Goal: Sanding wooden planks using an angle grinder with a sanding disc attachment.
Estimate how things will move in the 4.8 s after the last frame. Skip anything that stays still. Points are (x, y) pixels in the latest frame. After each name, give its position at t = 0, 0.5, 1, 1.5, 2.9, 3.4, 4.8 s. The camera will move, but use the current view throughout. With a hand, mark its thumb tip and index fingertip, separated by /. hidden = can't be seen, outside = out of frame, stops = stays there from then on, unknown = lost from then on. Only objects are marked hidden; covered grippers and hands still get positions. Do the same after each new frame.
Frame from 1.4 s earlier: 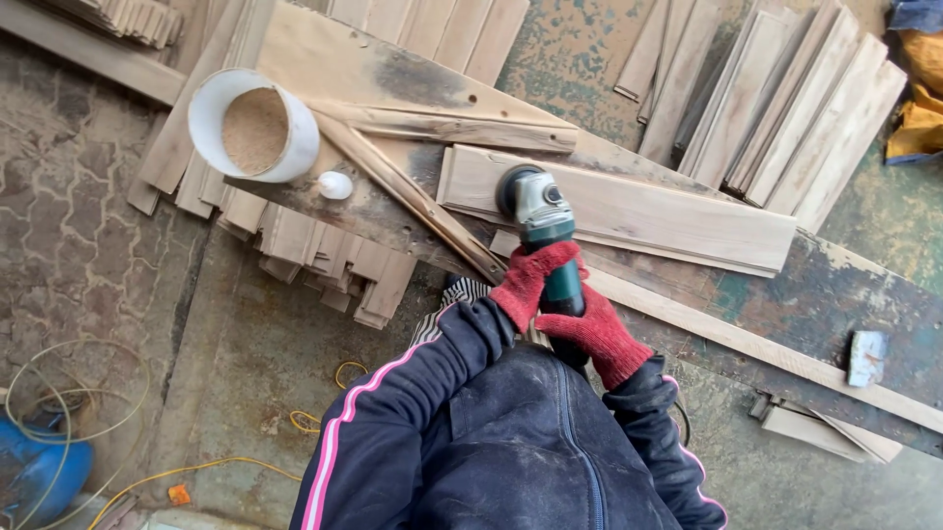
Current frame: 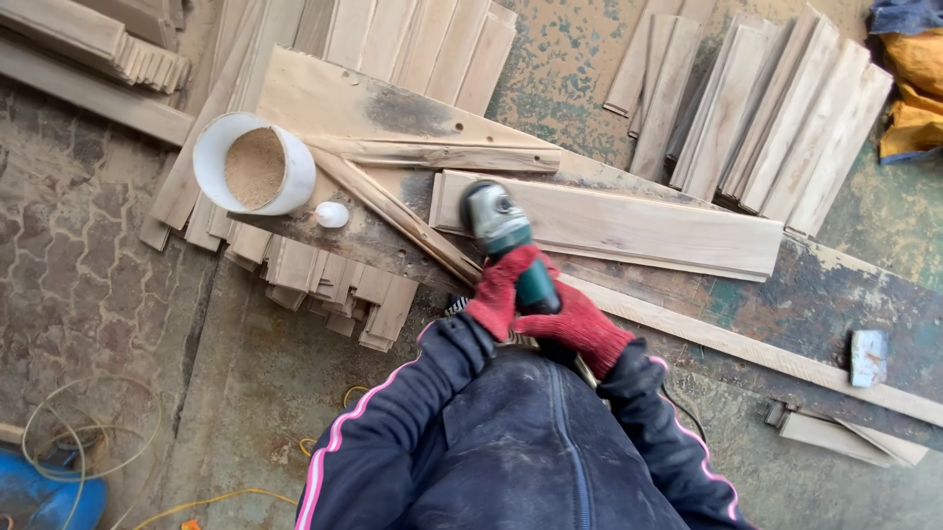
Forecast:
teal and silver angle grinder: (510, 247) (530, 237) (641, 257) (555, 252) (701, 375) (728, 389) (817, 378)
left hand: (535, 246)/(538, 248) (546, 236)/(546, 239) (669, 271)/(644, 264) (581, 259)/(572, 259) (735, 437)/(749, 400) (716, 437)/(763, 393) (762, 425)/(830, 460)
right hand: (504, 330)/(523, 301) (520, 315)/(537, 291) (600, 321)/(617, 317) (535, 333)/(552, 312) (646, 426)/(653, 356) (685, 456)/(673, 391) (780, 382)/(823, 394)

